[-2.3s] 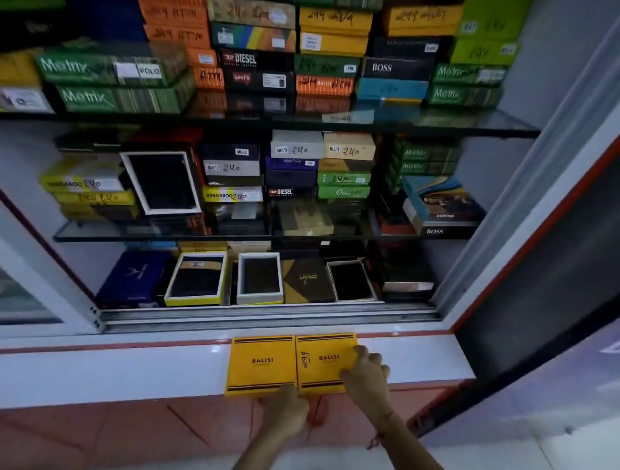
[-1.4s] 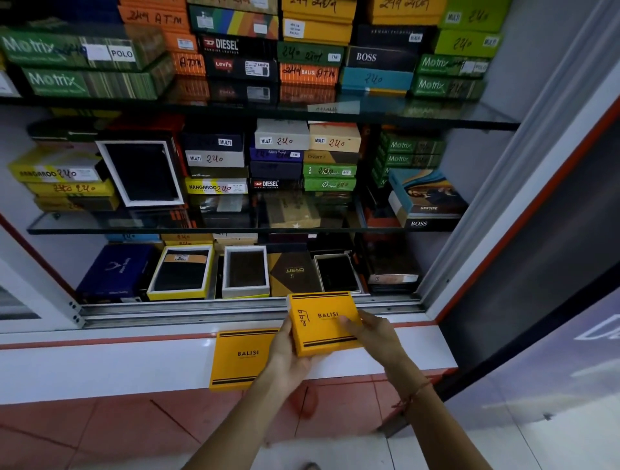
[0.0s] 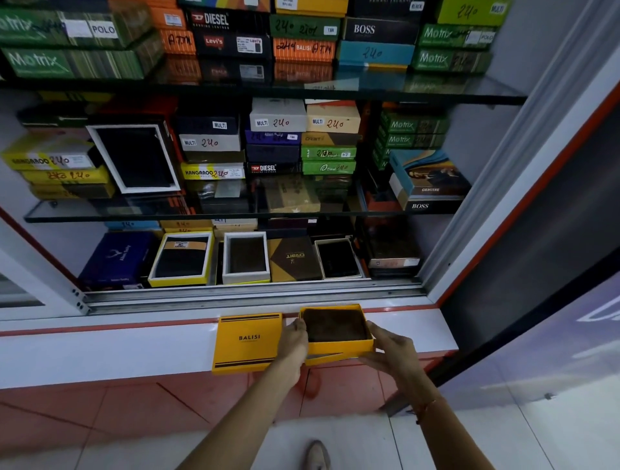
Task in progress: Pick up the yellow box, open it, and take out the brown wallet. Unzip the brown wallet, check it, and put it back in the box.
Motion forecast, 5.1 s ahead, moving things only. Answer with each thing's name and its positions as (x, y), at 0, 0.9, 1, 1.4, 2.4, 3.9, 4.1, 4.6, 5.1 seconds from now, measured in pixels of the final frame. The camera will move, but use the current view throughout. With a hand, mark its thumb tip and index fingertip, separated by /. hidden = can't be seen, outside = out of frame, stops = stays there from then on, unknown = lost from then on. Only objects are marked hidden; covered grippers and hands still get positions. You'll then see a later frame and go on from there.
yellow Balisi wallet box: (336, 333) (323, 339) stops
brown zip wallet: (335, 325) (323, 337) (323, 333) (330, 293) (294, 256) (325, 310) (325, 322) (324, 338) (319, 342)
left hand: (298, 319)/(303, 321) (294, 334)/(299, 318) (294, 338)/(300, 319) (317, 325)/(297, 275) (263, 261)/(276, 263) (312, 329)/(304, 305) (310, 346)/(303, 318) (306, 346)/(310, 341) (210, 341)/(213, 346)
right hand: (367, 326)/(362, 330) (344, 331)/(354, 332) (335, 328)/(356, 323) (351, 278)/(353, 279) (342, 258)/(340, 255) (333, 315)/(333, 311) (330, 340)/(328, 337) (337, 343)/(335, 341) (271, 338)/(281, 341)

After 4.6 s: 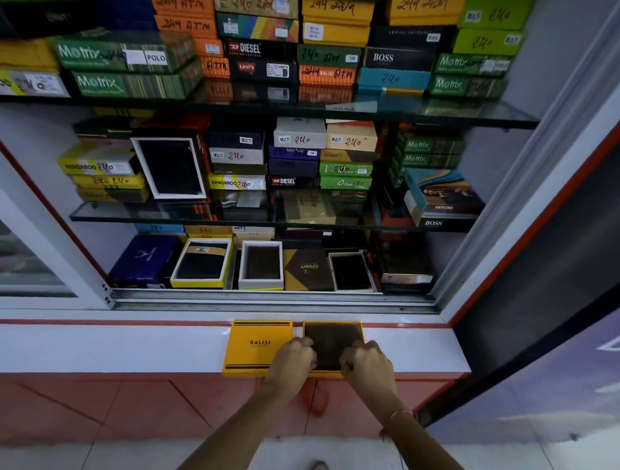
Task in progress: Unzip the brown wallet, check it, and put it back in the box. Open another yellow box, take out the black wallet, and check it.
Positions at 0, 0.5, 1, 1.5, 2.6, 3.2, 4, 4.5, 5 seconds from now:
yellow Balisi wallet box: (258, 347) (260, 348) (254, 322) (235, 322) (253, 351) stops
black zip wallet: hidden hidden hidden (242, 315) (253, 342) (262, 297) (256, 290) (224, 284) (257, 274)
left hand: (315, 355)/(318, 351) (223, 342)/(225, 348) (228, 311)/(256, 321) (205, 304)/(232, 319) (220, 354)/(239, 346) (246, 325)/(231, 283) (218, 301)/(235, 286) (190, 295)/(227, 284) (242, 288)/(229, 268)
right hand: (345, 354)/(343, 352) (281, 344)/(290, 347) (225, 336)/(282, 300) (304, 300)/(275, 308) (267, 347)/(275, 344) (292, 288)/(293, 291) (299, 278)/(296, 269) (271, 279)/(261, 267) (249, 292)/(248, 283)

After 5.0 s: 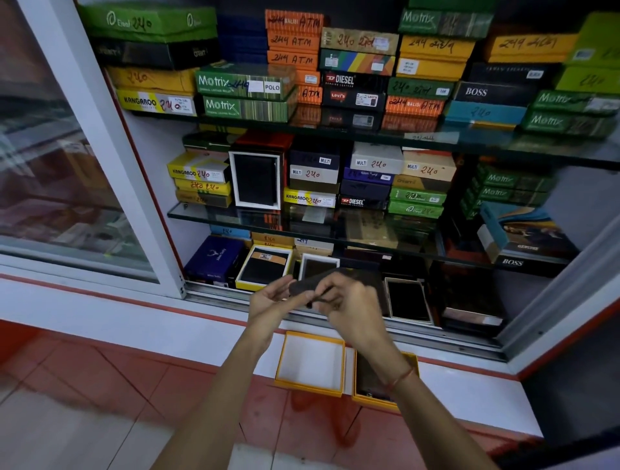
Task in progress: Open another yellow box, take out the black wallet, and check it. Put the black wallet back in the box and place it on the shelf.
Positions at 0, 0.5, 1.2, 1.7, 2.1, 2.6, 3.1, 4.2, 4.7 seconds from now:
yellow Balisi wallet box: (385, 380) (385, 380) (385, 380) (385, 380) (385, 380) (385, 380) (385, 380) (410, 189) (409, 188)
yellow Balisi wallet box: (311, 363) (311, 363) (316, 364) (316, 270) (327, 190) stops
brown zip wallet: (380, 379) (380, 379) (380, 379) (380, 379) (380, 379) (380, 379) (380, 379) (406, 194) (406, 193)
black zip wallet: (325, 289) (314, 355) (316, 361) (316, 268) (327, 192) stops
left hand: (307, 299)/(295, 278) (305, 369)/(301, 340) (296, 365)/(285, 343) (291, 281)/(278, 261) (302, 204)/(295, 183) (291, 206)/(296, 194) (348, 325)/(350, 331) (371, 208)/(371, 194) (382, 199)/(376, 191)
right hand: (317, 305)/(318, 296) (319, 361)/(321, 354) (335, 366)/(343, 360) (334, 285)/(353, 266) (344, 210)/(363, 184) (341, 209)/(355, 200) (422, 327)/(424, 329) (421, 211)/(436, 202) (423, 206)/(443, 199)

